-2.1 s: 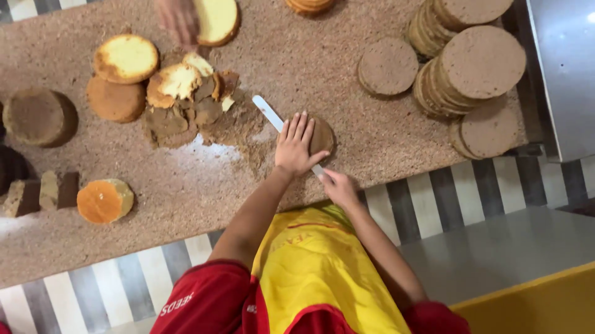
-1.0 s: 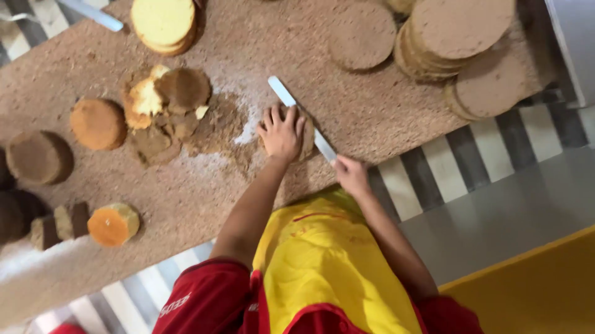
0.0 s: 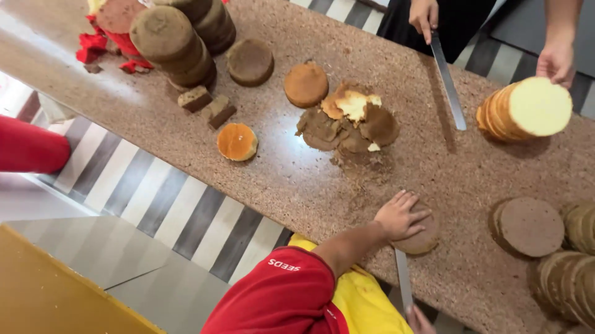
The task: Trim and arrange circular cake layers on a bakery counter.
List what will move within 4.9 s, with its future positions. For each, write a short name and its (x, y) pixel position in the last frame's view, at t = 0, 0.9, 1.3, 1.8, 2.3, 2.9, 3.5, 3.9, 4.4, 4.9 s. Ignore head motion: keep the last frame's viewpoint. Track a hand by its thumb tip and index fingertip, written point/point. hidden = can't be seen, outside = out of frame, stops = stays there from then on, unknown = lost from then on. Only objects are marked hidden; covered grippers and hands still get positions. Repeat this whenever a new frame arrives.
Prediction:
long serrated knife: (403, 274) (422, 288) (409, 287) (408, 272) (393, 255) (419, 276) (429, 284) (420, 274) (442, 310) (470, 250)
round chocolate sponge cake: (414, 229) (409, 239) (411, 239) (427, 242) (434, 244) (434, 244) (426, 237) (408, 234) (484, 219) (536, 229)
left hand: (424, 229)/(430, 210) (428, 257)/(438, 239) (428, 247)/(425, 227) (429, 245)/(435, 225) (437, 243)/(441, 224) (396, 175)/(399, 168) (411, 269)/(418, 257) (398, 218)/(387, 204) (456, 204)/(456, 193) (421, 184)/(415, 178)
right hand: (408, 305)/(409, 299) (419, 332)/(420, 328) (408, 323)/(411, 317) (410, 301)/(413, 298) (393, 302)/(391, 299) outside/(422, 331) (406, 333)/(410, 325) (411, 329)/(406, 316) outside (459, 289)/(469, 277)

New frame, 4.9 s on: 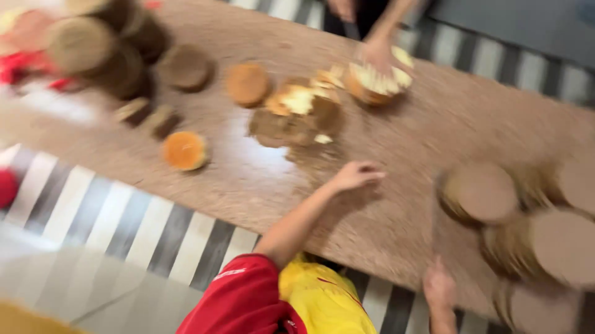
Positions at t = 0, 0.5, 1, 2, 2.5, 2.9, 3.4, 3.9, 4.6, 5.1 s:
long serrated knife: (435, 227) (355, 177) (389, 232) (363, 245) (326, 213) (385, 238) (366, 240) (355, 244) (345, 260) (363, 243)
round chocolate sponge cake: (79, 46) (87, 51) (308, 204) (369, 226) (369, 226) (369, 226) (361, 222) (360, 212) (363, 221) (357, 221)
brown cake crust piece: hidden hidden hidden hidden (366, 223) (316, 150) stops
left hand: (384, 173)/(378, 167) (93, 55)/(77, 69) (302, 195)/(298, 181) (381, 233)/(379, 196) (364, 224)/(377, 214) (360, 210)/(377, 198) (372, 216)/(369, 199) (367, 196)/(358, 183) (368, 216)/(373, 200) (320, 165)/(325, 150)
right hand: (428, 265)/(436, 253) (342, 200)/(346, 191) (380, 281)/(378, 278) (364, 287)/(368, 279) (343, 264)/(345, 257) (387, 291)/(393, 289) (365, 284)/(361, 281) (359, 278)/(362, 272) (356, 299)/(359, 292) (380, 296)/(379, 291)

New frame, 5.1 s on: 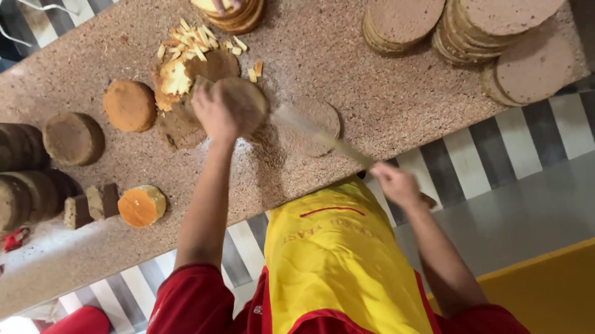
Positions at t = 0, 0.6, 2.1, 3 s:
long serrated knife: (330, 141) (333, 147) (332, 161) (373, 145)
round chocolate sponge cake: (311, 128) (304, 139) (325, 122) (317, 128)
thin chocolate cake layer: (238, 107) (228, 117) (243, 100) hidden
left hand: (236, 110)/(228, 94) (318, 122)/(303, 111) (245, 87)/(204, 68) (323, 157)/(328, 145)
right hand: (374, 171)/(372, 167) (359, 177)/(360, 174) (372, 191)/(373, 188) (385, 196)/(389, 187)

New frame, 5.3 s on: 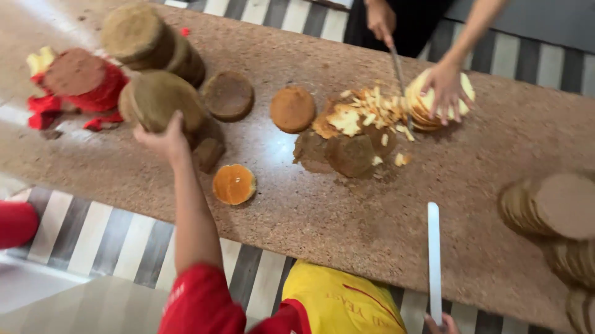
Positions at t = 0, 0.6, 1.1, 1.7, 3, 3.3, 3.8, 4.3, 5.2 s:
long serrated knife: (434, 264) (442, 240) (434, 274) (377, 226) (429, 216) (408, 218) (374, 235) (441, 263) (432, 269)
round chocolate sponge cake: (163, 104) (440, 239) (445, 237) (445, 237) (477, 238) (467, 233) (471, 246) (471, 246) (441, 228)
thin chocolate cake layer: hidden hidden hidden hidden hidden hidden (433, 227) (378, 176) (378, 176)
brown cake crust piece: hidden hidden hidden (414, 217) (359, 151) stops
left hand: (178, 111)/(144, 116) (428, 236)/(430, 207) (437, 246)/(434, 213) (419, 231)/(429, 216) (447, 232)/(447, 208) (444, 229)/(440, 211) (432, 222)/(429, 194) (452, 247)/(458, 224) (442, 234)/(441, 215)
right hand: (425, 310)/(434, 309) (454, 296)/(458, 290) (446, 313)/(446, 301) (409, 278)/(408, 269) (447, 267)/(446, 259) (431, 270)/(431, 262) (414, 274)/(414, 264) (452, 321)/(452, 314) (443, 301)/(443, 293)

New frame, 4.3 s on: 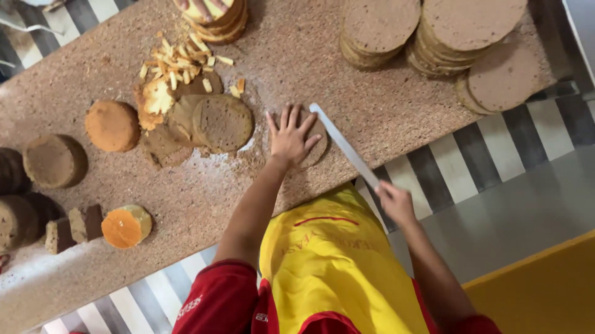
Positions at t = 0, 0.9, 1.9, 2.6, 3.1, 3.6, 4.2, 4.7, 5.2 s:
long serrated knife: (347, 148) (339, 160) (308, 167) (356, 140) (340, 146) (372, 144) (363, 75) (279, 101) (346, 117)
round chocolate sponge cake: (300, 141) (303, 126) (314, 122) (300, 127) (298, 140) (351, 9) (356, 11) stops
round chocolate sponge cake: hidden hidden hidden hidden hidden hidden outside outside (104, 151)
thin chocolate cake layer: (223, 122) (223, 122) (232, 103) hidden hidden hidden hidden hidden hidden
left hand: (321, 136)/(316, 111) (313, 129)/(306, 111) (227, 96)/(203, 75) (324, 158)/(316, 137) (289, 136)/(276, 127) (326, 8)/(317, 8) (229, 91)/(240, 86) (21, 217)/(29, 237) (134, 161)/(125, 164)
right hand: (378, 190)/(379, 183) (359, 180)/(359, 173) (352, 192)/(356, 184) (372, 192)/(376, 180) (373, 192)/(367, 184) (399, 190)/(396, 180) (393, 121)/(389, 99) (288, 127)/(286, 121) (357, 164)/(356, 167)

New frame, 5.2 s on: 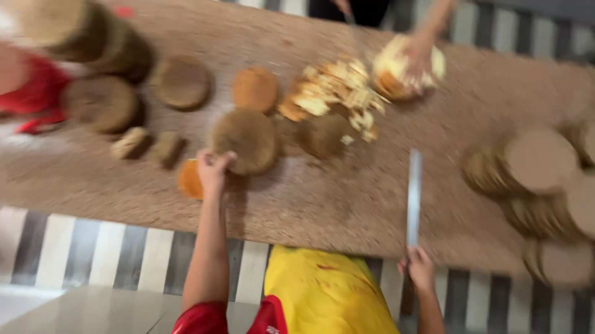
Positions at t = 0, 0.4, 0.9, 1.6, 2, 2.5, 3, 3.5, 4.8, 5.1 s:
long serrated knife: (414, 202) (401, 199) (373, 202) (364, 210) (387, 223) (361, 183) (348, 185) (320, 200) (378, 187) (361, 194)
round chocolate sponge cake: (244, 141) (383, 199) (382, 198) (382, 198) (370, 193) (369, 191) (376, 191) (377, 192) (389, 198) (383, 192)
thin chocolate cake layer: hidden hidden hidden hidden hidden hidden hidden (364, 188) (317, 135) (317, 135)
left hand: (231, 154)/(217, 151) (372, 196)/(367, 171) (389, 204)/(378, 171) (336, 157)/(347, 145) (389, 197)/(388, 182) (373, 173)/(363, 161) (382, 192)/(378, 177) (382, 184)/(370, 156) (394, 199)/(392, 178) (390, 192)/(388, 177)
right hand: (410, 247)/(404, 249) (415, 248)/(415, 242) (389, 243)/(387, 240) (395, 253)/(393, 246) (398, 270)/(394, 265) (376, 220)/(376, 215) (375, 236)/(370, 231) (360, 232)/(357, 226) (392, 229)/(392, 226) (377, 231)/(376, 228)

